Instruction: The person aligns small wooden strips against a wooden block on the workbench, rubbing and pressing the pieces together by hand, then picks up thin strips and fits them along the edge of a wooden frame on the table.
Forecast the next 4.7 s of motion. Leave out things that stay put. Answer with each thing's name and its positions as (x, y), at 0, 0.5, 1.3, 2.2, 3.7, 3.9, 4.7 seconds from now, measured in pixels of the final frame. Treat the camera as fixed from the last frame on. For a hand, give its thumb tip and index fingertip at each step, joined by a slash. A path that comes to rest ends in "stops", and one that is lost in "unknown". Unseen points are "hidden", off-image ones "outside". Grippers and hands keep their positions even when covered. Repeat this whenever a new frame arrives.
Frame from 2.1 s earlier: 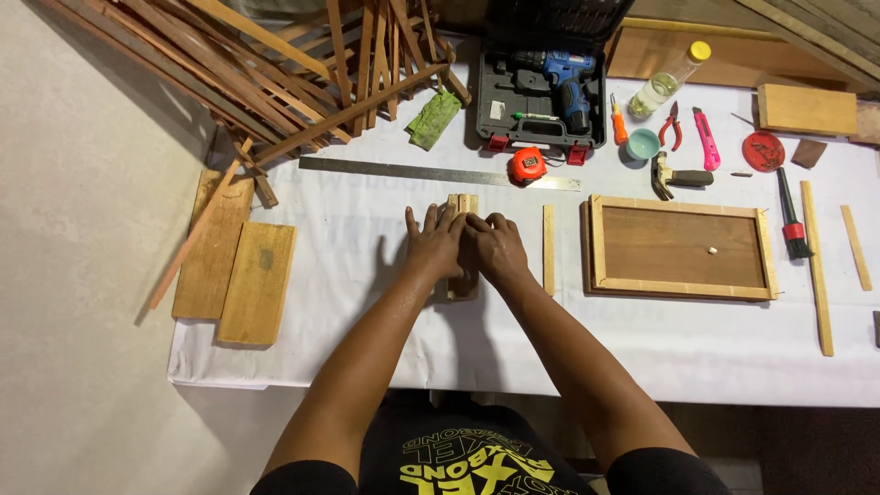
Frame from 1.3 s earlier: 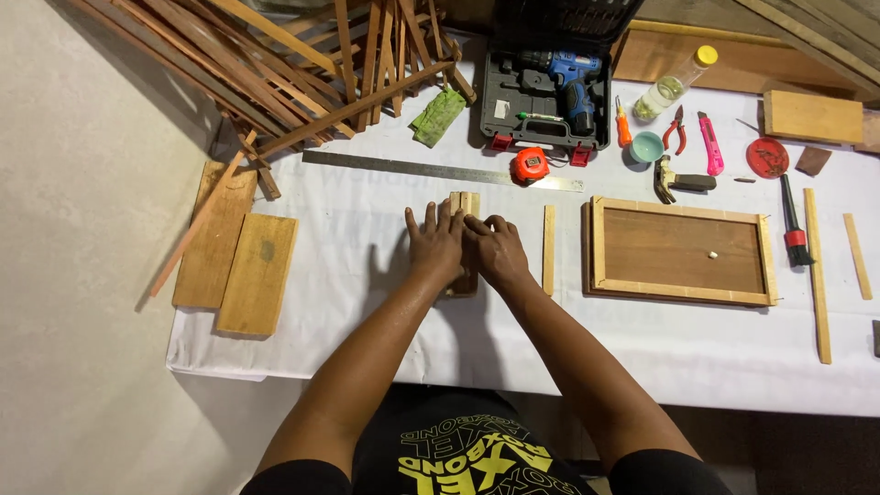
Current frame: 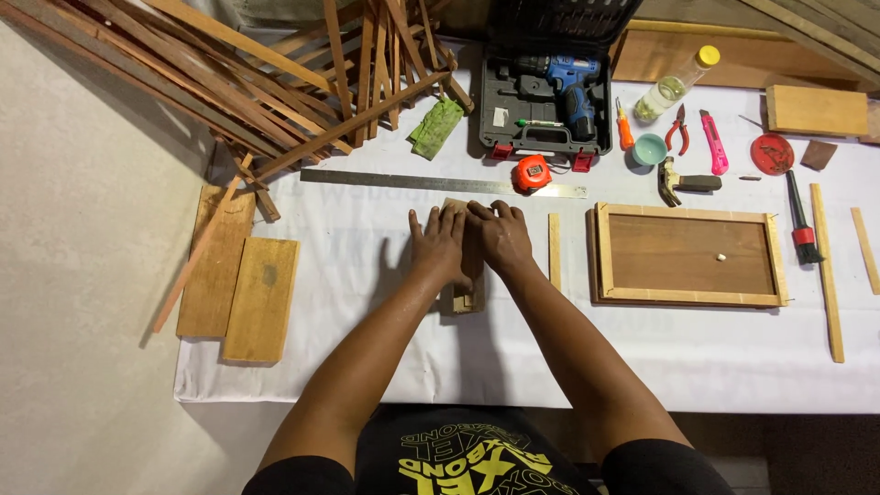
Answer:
small brown sanding block: (463, 210) (468, 239) (469, 258) (464, 235) (462, 210) (469, 237) (469, 235)
left hand: (468, 292)/(458, 211) (467, 278)/(460, 220) (458, 274)/(462, 230) (462, 290)/(457, 219) (469, 297)/(458, 216) (466, 291)/(461, 224) (461, 230)/(465, 224)
right hand: (479, 232)/(468, 212) (470, 264)/(465, 242) (464, 282)/(463, 264) (465, 267)/(459, 236) (475, 232)/(464, 213) (471, 261)/(465, 235) (474, 255)/(463, 239)

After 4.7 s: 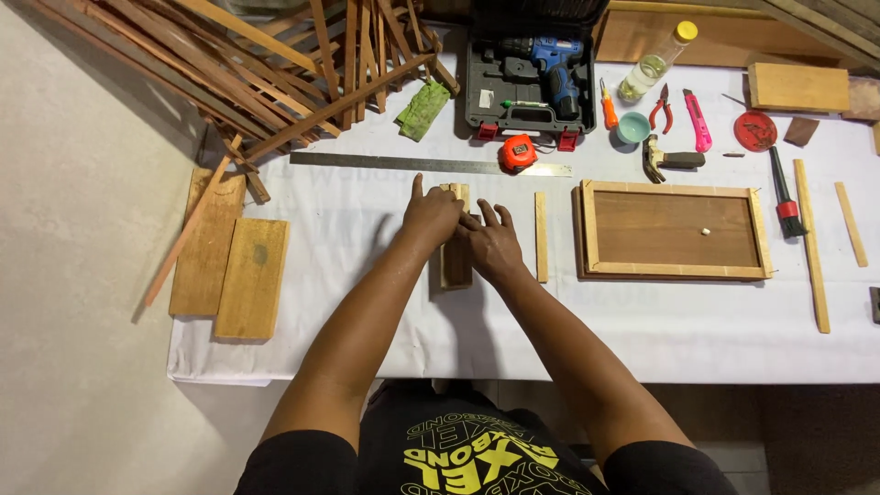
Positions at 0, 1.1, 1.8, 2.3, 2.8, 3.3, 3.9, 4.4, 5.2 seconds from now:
small brown sanding block: (461, 220) (459, 261) (464, 201) (460, 222) (461, 270) (455, 222) (456, 209) (464, 275) (509, 223)
left hand: (453, 216)/(456, 210) (449, 230)/(457, 215) (457, 202)/(462, 187) (448, 235)/(453, 213) (453, 283)/(455, 258) (449, 236)/(451, 216) (448, 223)/(452, 206) (457, 287)/(459, 265) (503, 232)/(501, 220)
right hand: (466, 239)/(454, 224) (476, 276)/(456, 264) (465, 222)/(457, 206) (470, 242)/(459, 222) (476, 279)/(459, 266) (463, 241)/(455, 223) (464, 225)/(457, 212) (483, 285)/(465, 273) (527, 241)/(512, 223)

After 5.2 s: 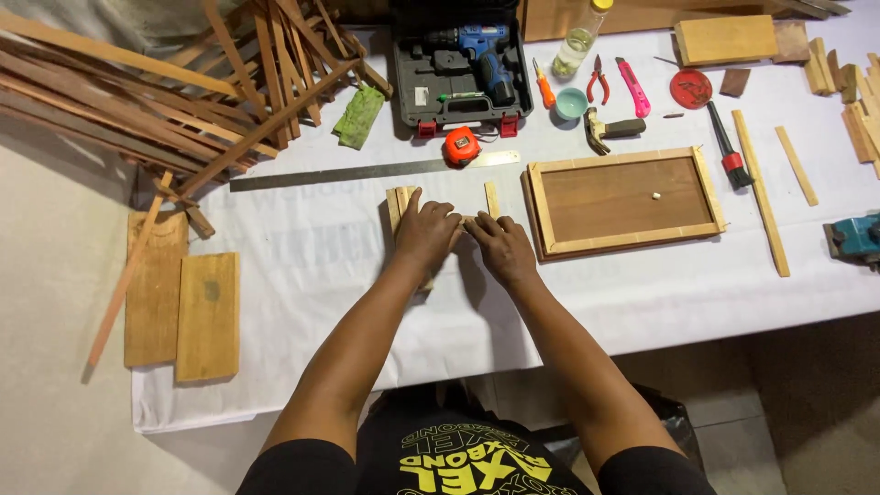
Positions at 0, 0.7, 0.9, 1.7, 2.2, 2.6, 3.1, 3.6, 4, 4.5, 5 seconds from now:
small brown sanding block: (463, 223) (461, 221) (460, 220) (460, 220) (460, 220) (460, 220) (452, 216) (457, 209) (458, 217) (416, 272) (414, 267)
left hand: (460, 232)/(457, 219) (425, 242)/(417, 224) (418, 256)/(405, 239) (419, 250)/(405, 235) (419, 250)/(407, 235) (417, 250)/(405, 232) (436, 224)/(433, 204) (444, 218)/(447, 216) (449, 217)/(450, 213) (408, 273)/(407, 267) (420, 282)/(410, 252)
right hand: (484, 238)/(467, 221) (438, 247)/(434, 230) (425, 257)/(423, 245) (424, 236)/(421, 235) (421, 241)/(426, 229) (418, 241)/(425, 233) (451, 225)/(459, 222) (461, 231)/(460, 209) (468, 217)/(466, 214) (431, 268)/(420, 256) (429, 278)/(416, 261)

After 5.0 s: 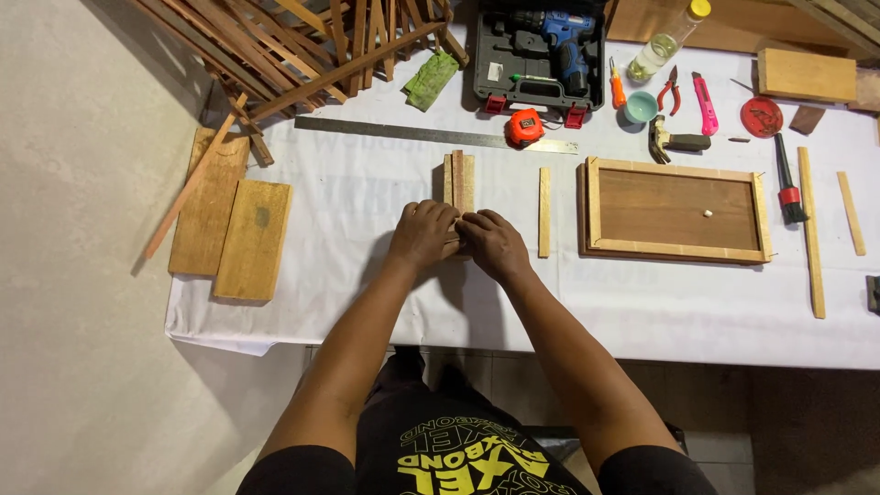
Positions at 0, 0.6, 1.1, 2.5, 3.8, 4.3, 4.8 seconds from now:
small brown sanding block: (459, 223) (462, 178) (461, 195) (461, 179) (457, 160) (462, 209) (461, 204)
left hand: (457, 243)/(453, 212) (460, 246)/(457, 167) (459, 242)/(455, 180) (463, 241)/(452, 169) (461, 244)/(451, 166) (457, 250)/(458, 196) (448, 238)/(459, 185)
right hand: (467, 240)/(459, 221) (474, 199)/(464, 175) (470, 215)/(460, 193) (467, 204)/(460, 175) (467, 185)/(461, 159) (463, 236)/(459, 220) (458, 230)/(456, 220)

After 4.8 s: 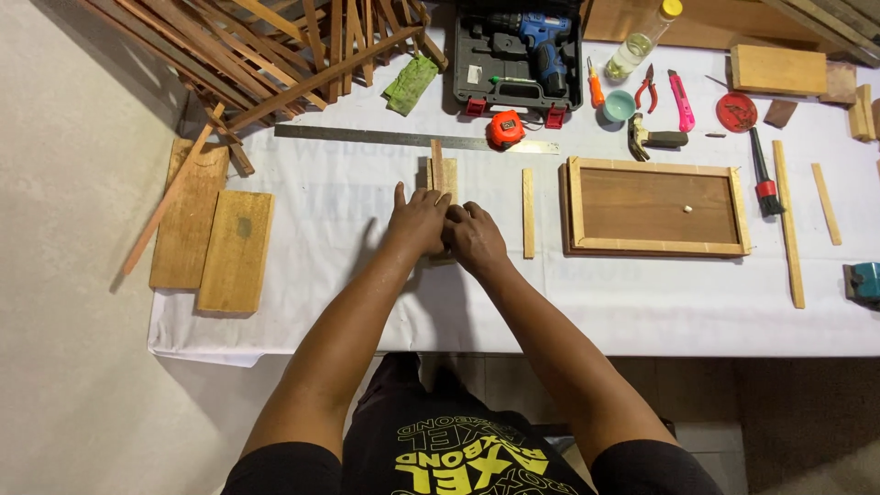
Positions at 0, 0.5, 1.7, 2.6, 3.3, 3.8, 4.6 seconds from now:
thin wooden strip: (439, 187) (439, 187) (439, 187) (439, 187) (439, 187) (439, 186) (478, 170)
small brown sanding block: (448, 214) (451, 191) (497, 217) (504, 219) (506, 220) (448, 198) (469, 211)
left hand: (436, 248)/(445, 195) (432, 236)/(451, 178) (489, 237)/(485, 214) (488, 244)/(500, 208) (492, 224)/(488, 210) (433, 203)/(428, 191) (471, 190)/(463, 173)
right hand: (446, 240)/(443, 231) (447, 221)/(440, 200) (504, 232)/(497, 216) (506, 240)/(503, 214) (512, 229)/(504, 209) (447, 214)/(436, 192) (478, 199)/(472, 172)

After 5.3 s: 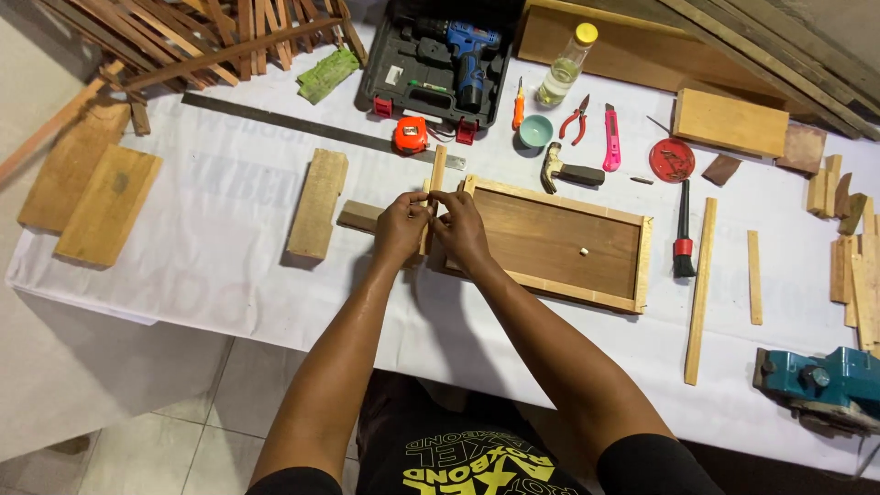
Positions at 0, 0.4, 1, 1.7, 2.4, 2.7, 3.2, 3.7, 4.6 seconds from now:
thin wooden strip: (432, 201) (423, 200) (415, 201) (448, 209) (520, 206) (525, 202) (500, 192) (485, 207) (483, 213)
left hand: (431, 210)/(424, 198) (420, 206)/(415, 194) (413, 204)/(411, 186) (444, 215)/(444, 194) (508, 215)/(511, 197) (519, 209)/(518, 187) (497, 168)/(494, 137) (485, 165)/(497, 151) (483, 167)/(492, 161)
right hand: (431, 219)/(432, 193) (429, 207)/(428, 184) (414, 206)/(414, 192) (453, 209)/(460, 187) (527, 213)/(523, 196) (532, 203)/(531, 185) (504, 191)/(509, 167) (490, 206)/(495, 182) (483, 215)/(488, 196)

